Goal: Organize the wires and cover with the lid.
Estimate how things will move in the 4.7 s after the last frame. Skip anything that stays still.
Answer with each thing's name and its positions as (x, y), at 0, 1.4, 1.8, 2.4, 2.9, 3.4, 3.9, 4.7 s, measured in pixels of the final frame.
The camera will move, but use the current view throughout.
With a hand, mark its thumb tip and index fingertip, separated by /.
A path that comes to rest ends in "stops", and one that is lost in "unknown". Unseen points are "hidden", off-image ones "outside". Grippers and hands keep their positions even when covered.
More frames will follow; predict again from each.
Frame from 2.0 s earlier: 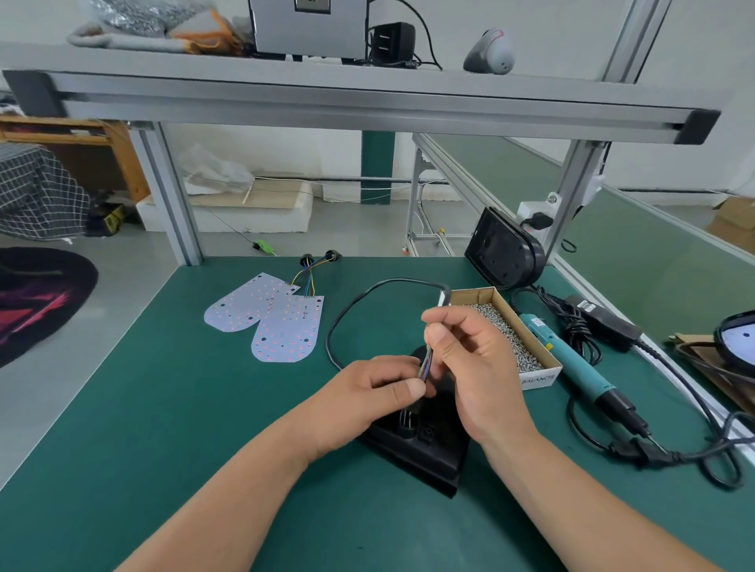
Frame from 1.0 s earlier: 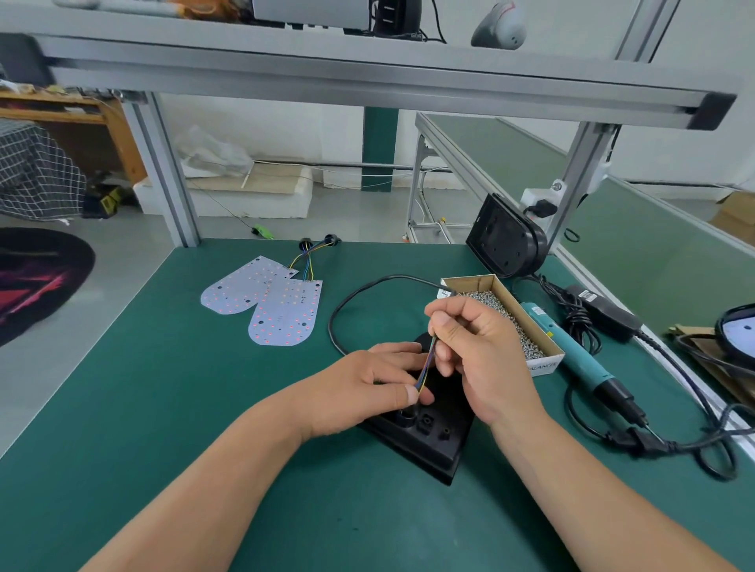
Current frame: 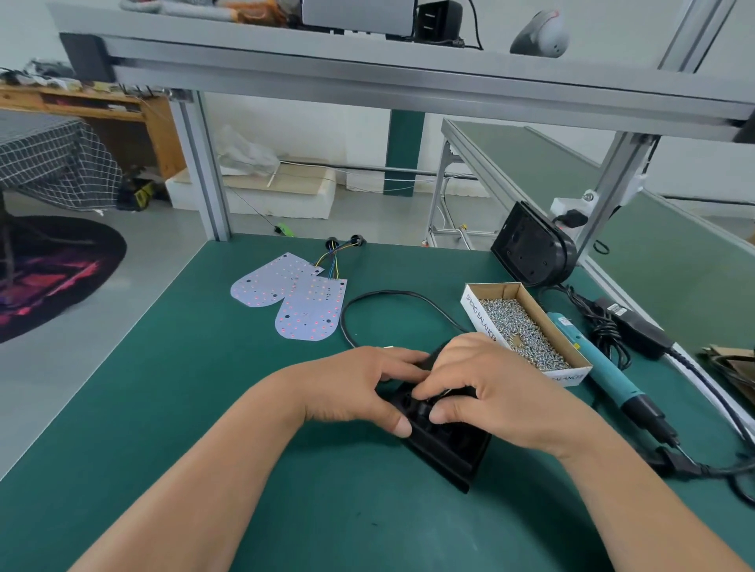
black lamp casing with fitted LED board and cable: (446, 422) (451, 397) (449, 395) (445, 382) (408, 366) (406, 374) (402, 377) (382, 369)
left hand: (407, 430)/(446, 385) (405, 431)/(443, 373) (407, 429)/(443, 370) (407, 345)/(412, 330) (370, 288)/(391, 300) (368, 299)/(382, 291) (371, 303)/(387, 294) (363, 308)/(374, 299)
right hand: (427, 412)/(413, 391) (460, 452)/(450, 449) (437, 422)/(421, 420) (454, 358)/(440, 337) (414, 350)/(397, 318) (404, 348)/(390, 325) (398, 339)/(382, 319) (347, 425)/(374, 324)

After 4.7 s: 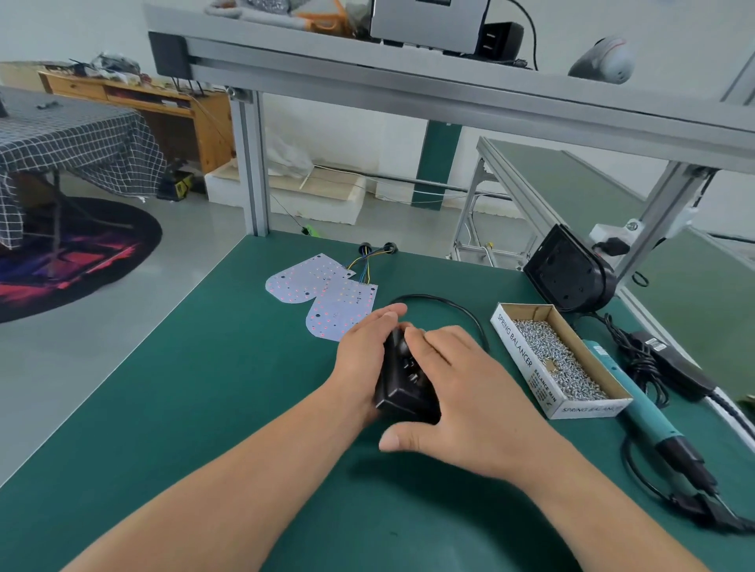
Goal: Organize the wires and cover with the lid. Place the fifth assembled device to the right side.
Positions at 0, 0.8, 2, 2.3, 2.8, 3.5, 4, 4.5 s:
black lamp casing with fitted LED board and cable: (413, 377) (500, 321) (478, 361) (476, 371) (595, 320) outside outside outside
left hand: (398, 315)/(408, 307) (384, 313)/(395, 291) (397, 304)/(418, 303) (400, 304)/(426, 312) (422, 314)/(438, 325) (422, 336)/(441, 350) (422, 335)/(441, 350) (430, 333)/(445, 349)
right hand: (377, 429)/(409, 332) (481, 348)/(486, 298) (480, 344)/(464, 332) (477, 345)/(462, 330) (570, 315)/(559, 302) outside outside outside

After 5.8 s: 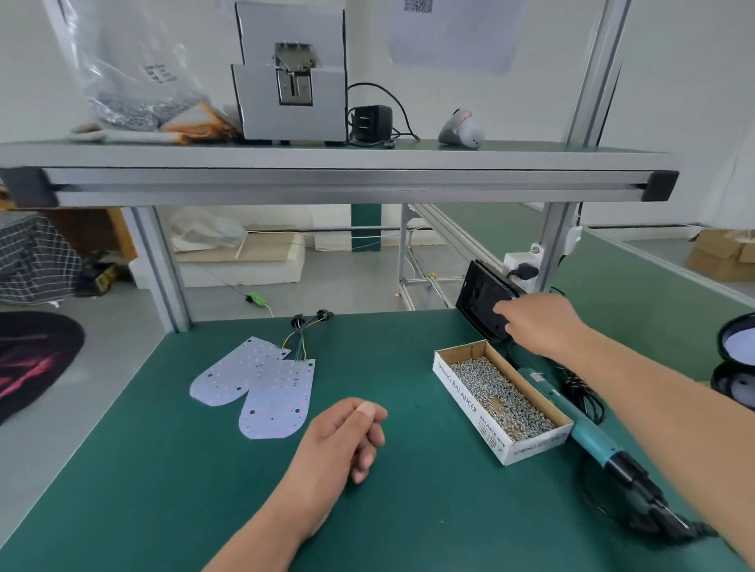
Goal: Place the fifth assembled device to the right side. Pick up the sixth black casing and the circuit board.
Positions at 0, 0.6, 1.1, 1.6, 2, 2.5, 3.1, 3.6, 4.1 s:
empty black plastic casing: (486, 301) (481, 302) (460, 287) (396, 400) (383, 424) (384, 423) (390, 423) stops
white LED circuit board with wires: (234, 372) (234, 372) (234, 372) (234, 372) (244, 372) (234, 384) (237, 385) stops
white LED circuit board with wires: (277, 399) (277, 399) (277, 399) (277, 399) (277, 399) (277, 399) (276, 405) (299, 409) (300, 410)
left hand: (369, 409)/(386, 422) (368, 409)/(385, 422) (367, 405)/(382, 417) (265, 375)/(268, 361) (276, 403)/(261, 388) (227, 402)/(235, 409) (226, 411)/(220, 400) (221, 417)/(186, 421) (244, 407)/(187, 420)
right hand: (521, 319)/(513, 321) (554, 325)/(534, 328) (493, 328)/(491, 324) (425, 450)/(434, 443) (409, 476)/(422, 459) (400, 484)/(418, 463) (248, 485)/(277, 438) (262, 494)/(312, 436) (264, 495)/(312, 435)

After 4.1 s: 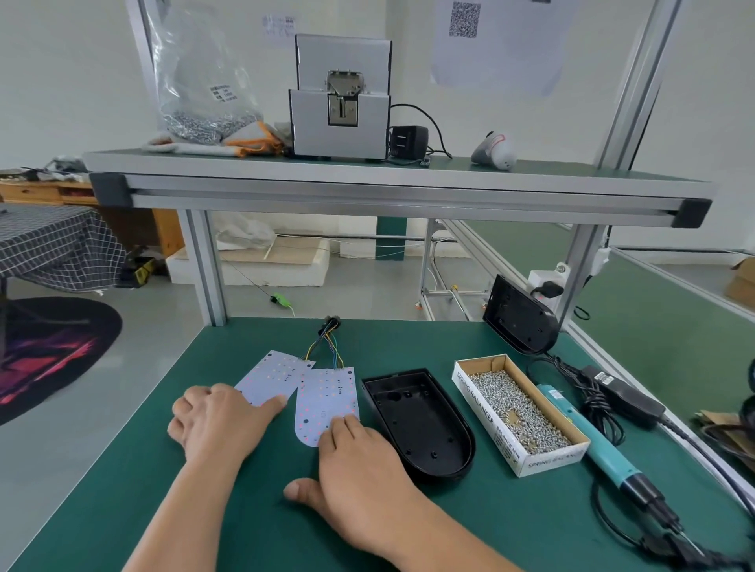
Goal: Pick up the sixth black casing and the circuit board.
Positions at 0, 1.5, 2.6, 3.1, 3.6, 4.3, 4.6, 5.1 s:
white LED circuit board with wires: (269, 382) (248, 387) (265, 379) (272, 393) (263, 402) (292, 376) (310, 368) (271, 363)
white LED circuit board with wires: (327, 405) (316, 403) (330, 388) stops
left hand: (273, 398)/(222, 406) (249, 407)/(215, 409) (251, 380)/(245, 383) (259, 367)/(267, 377) (265, 376)/(274, 389) (273, 376)/(293, 370) (288, 365)/(312, 363) (261, 364)/(274, 358)
right hand: (290, 479)/(335, 430) (302, 415)/(320, 426) (314, 320)/(322, 321) (355, 333)/(331, 319) (344, 356)/(330, 330) (334, 353)/(349, 364) (346, 376)/(355, 382) (381, 353)/(388, 350)

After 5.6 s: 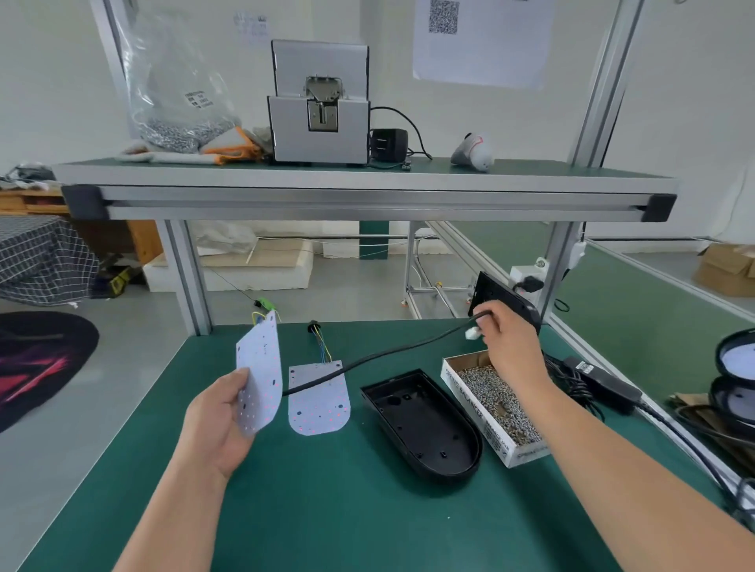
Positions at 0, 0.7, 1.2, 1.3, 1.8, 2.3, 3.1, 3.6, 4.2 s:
empty black plastic casing: (422, 425) (422, 425) (422, 425) (422, 425) (451, 426) (445, 425) (456, 428) (427, 421) (405, 428)
white LED circuit board with wires: (260, 373) (363, 413) (376, 421) (376, 421) (386, 427) (373, 422) (397, 406) (432, 401) (435, 419)
left hand: (250, 374)/(267, 372) (349, 399)/(366, 403) (360, 400)/(372, 401) (361, 400)/(372, 399) (373, 405)/(378, 404) (358, 402)/(368, 401) (351, 384)/(377, 378) (375, 429)/(388, 409) (351, 406)/(355, 410)
right hand: (484, 316)/(474, 315) (420, 375)/(410, 372) (407, 372)/(403, 368) (406, 371)/(404, 367) (413, 387)/(407, 398) (448, 386)/(435, 373) (425, 375)/(412, 376) (446, 363)/(425, 367) (437, 372)/(424, 382)

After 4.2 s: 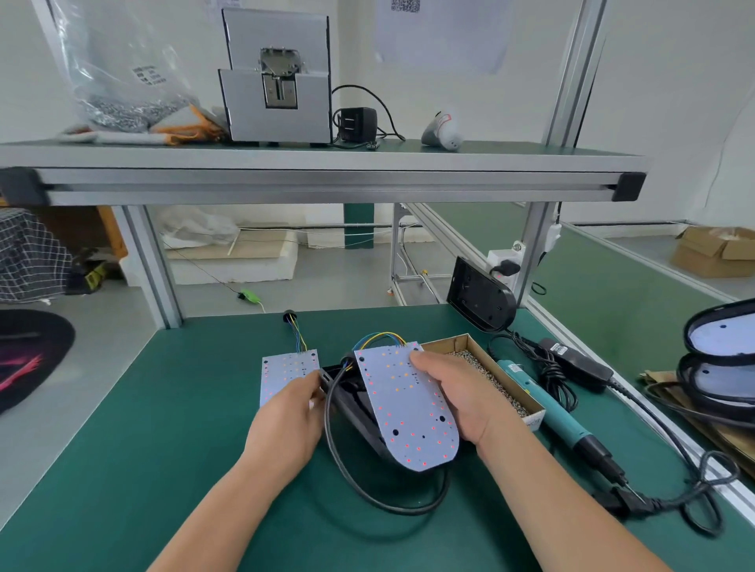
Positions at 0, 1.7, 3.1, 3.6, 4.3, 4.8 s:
empty black plastic casing: (377, 415) (374, 417) (387, 411) (393, 390) (372, 425) (374, 415)
white LED circuit board with wires: (407, 405) (406, 406) (415, 397) (422, 379) (402, 409) (407, 400)
left hand: (322, 395)/(326, 399) (289, 389)/(303, 402) (346, 408)/(340, 396) (317, 412)/(313, 419) (304, 374)/(297, 387) (329, 391)/(311, 400)
right hand: (410, 358)/(397, 368) (413, 349)/(390, 356) (424, 348)/(407, 357) (434, 343)/(433, 358) (409, 360)/(390, 367) (413, 353)/(392, 359)

